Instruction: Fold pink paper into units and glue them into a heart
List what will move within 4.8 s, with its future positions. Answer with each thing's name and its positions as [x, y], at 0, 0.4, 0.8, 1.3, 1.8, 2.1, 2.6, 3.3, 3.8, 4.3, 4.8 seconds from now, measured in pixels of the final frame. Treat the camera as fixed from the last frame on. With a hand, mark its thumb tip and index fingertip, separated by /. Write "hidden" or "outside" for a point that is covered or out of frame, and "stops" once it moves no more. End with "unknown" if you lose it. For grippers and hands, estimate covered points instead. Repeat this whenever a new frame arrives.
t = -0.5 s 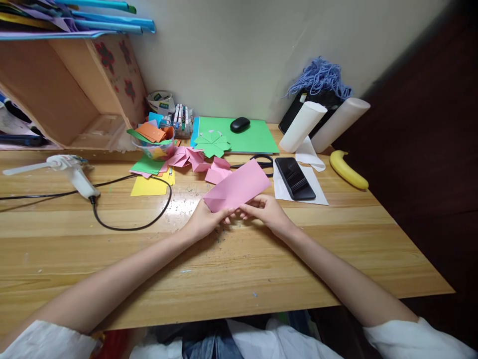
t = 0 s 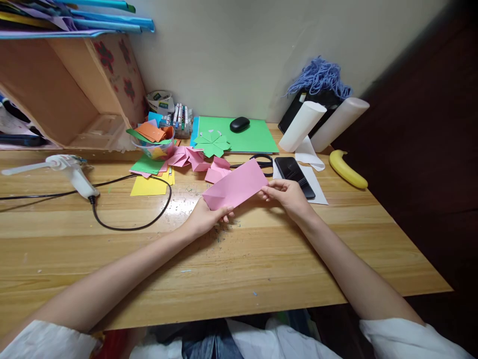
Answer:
pink paper sheet: [236, 185] [238, 193] [237, 193] [244, 188] [240, 195] [238, 199] [232, 203] [231, 198] [234, 205] [235, 198] [238, 193]
left hand: [237, 207]/[232, 207] [233, 208]/[227, 213] [231, 207]/[228, 214] [217, 196]/[215, 199] [218, 194]/[219, 180] [210, 199]/[217, 197] [200, 195]/[205, 200] [222, 198]/[202, 168] [225, 200]/[220, 188] [230, 208]/[228, 211] [224, 195]/[228, 191]
right hand: [261, 189]/[260, 190] [260, 192]/[257, 190] [247, 203]/[248, 201] [254, 199]/[258, 202] [251, 203]/[250, 200] [264, 193]/[250, 198] [252, 202]/[254, 190] [264, 199]/[252, 191] [255, 213]/[248, 204] [255, 201]/[254, 203] [256, 198]/[255, 194]

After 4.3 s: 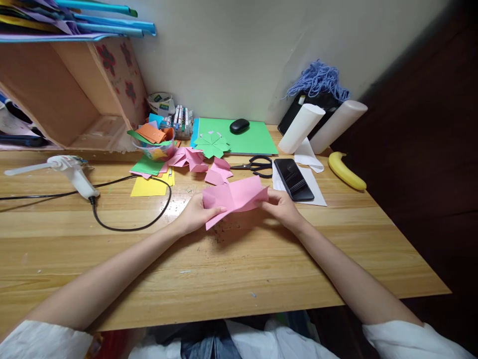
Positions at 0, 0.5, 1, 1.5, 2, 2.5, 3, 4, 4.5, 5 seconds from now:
pink paper sheet: [235, 199] [237, 194] [234, 207] [238, 192] [237, 199] [230, 213] [231, 215] [234, 215] [233, 216] [234, 220]
left hand: [229, 210]/[227, 212] [224, 196]/[227, 192] [229, 207]/[225, 191] [219, 195]/[230, 190] [228, 202]/[225, 204] [229, 203]/[226, 212] [229, 205]/[225, 214] [229, 206]/[224, 217] [230, 206]/[221, 219] [230, 209]/[221, 222]
right hand: [254, 202]/[254, 205] [255, 199]/[254, 195] [250, 212]/[246, 209] [250, 199]/[251, 203] [256, 193]/[258, 193] [247, 204]/[248, 205] [250, 199]/[255, 202] [252, 198]/[254, 198] [253, 197]/[254, 191] [251, 199]/[252, 195]

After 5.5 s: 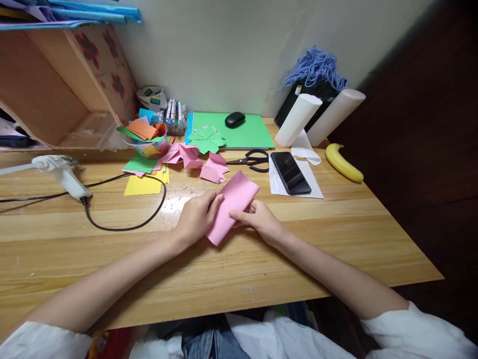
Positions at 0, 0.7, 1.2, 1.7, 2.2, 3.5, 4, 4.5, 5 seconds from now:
pink paper sheet: [232, 206] [232, 204] [231, 204] [232, 202] [232, 195] [244, 189] [240, 184] [236, 182] [243, 193]
left hand: [221, 198]/[218, 208] [220, 196]/[214, 210] [221, 196]/[216, 210] [227, 201]/[226, 210] [230, 204]/[227, 210] [236, 211]/[230, 217] [233, 209]/[225, 219] [230, 206]/[221, 217] [233, 215]/[232, 216]
right hand: [231, 214]/[227, 206] [245, 191]/[243, 202] [237, 209]/[235, 208] [238, 200]/[241, 210] [235, 203]/[236, 213] [234, 201]/[236, 222] [234, 208]/[234, 212] [258, 187]/[258, 189] [252, 196]/[252, 193]

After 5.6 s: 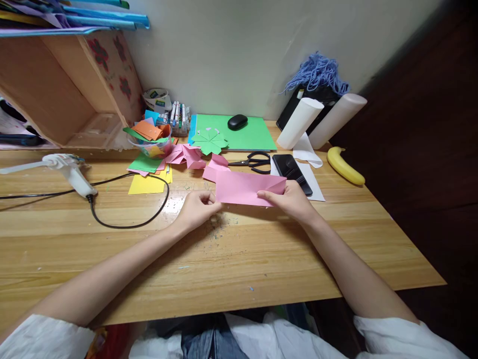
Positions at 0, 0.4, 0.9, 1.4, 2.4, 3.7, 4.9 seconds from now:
pink paper sheet: [249, 189] [242, 197] [238, 192] [239, 199] [232, 189] stops
left hand: [220, 205]/[217, 210] [227, 205]/[222, 181] [214, 204]/[223, 204] [227, 211]/[223, 215] [225, 202]/[219, 203] [237, 229]/[242, 207] [222, 221]/[212, 225]
right hand: [259, 194]/[261, 194] [251, 201]/[249, 198] [259, 194]/[258, 173] [255, 205]/[254, 207] [250, 195]/[254, 196] [247, 202]/[245, 201] [271, 205]/[266, 210]

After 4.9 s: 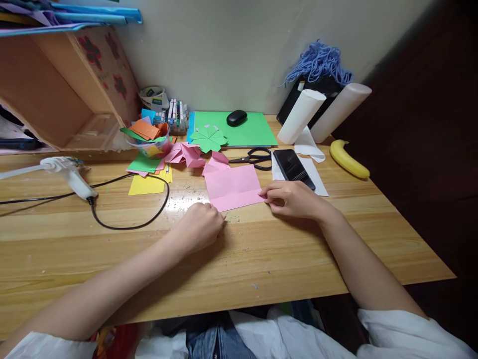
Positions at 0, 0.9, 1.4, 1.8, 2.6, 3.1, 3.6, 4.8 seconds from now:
pink paper sheet: [235, 187] [239, 206] [240, 212] stops
left hand: [224, 220]/[214, 224] [223, 205]/[226, 206] [230, 207]/[232, 199] [233, 211]/[233, 197] [234, 212]/[237, 195] [234, 213]/[237, 196] [232, 219]/[240, 207] [235, 234]/[236, 220]
right hand: [273, 201]/[268, 207] [263, 188]/[265, 186] [251, 190]/[251, 184] [251, 201]/[245, 191] [249, 211]/[241, 212] [249, 210]/[241, 211] [249, 211]/[240, 210] [264, 215]/[265, 224]

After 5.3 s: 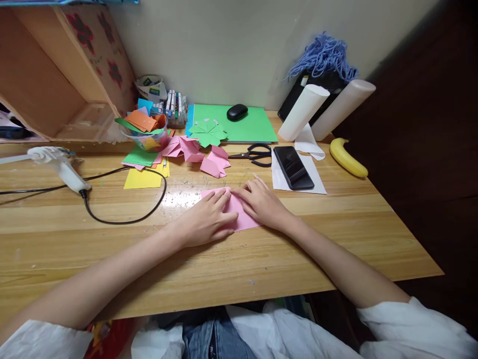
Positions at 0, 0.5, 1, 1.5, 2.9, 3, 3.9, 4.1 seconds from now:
left hand: [233, 230]/[234, 218] [234, 231]/[235, 218] [235, 228]/[235, 218] [219, 201]/[207, 187] [218, 208]/[228, 202] [219, 210]/[226, 203] [208, 209]/[212, 209] [225, 205]/[217, 195]
right hand: [240, 199]/[230, 191] [247, 197]/[242, 199] [265, 205]/[262, 209] [245, 206]/[233, 198] [239, 203]/[229, 199] [239, 203]/[228, 199] [229, 215]/[230, 206] [230, 211]/[230, 206]

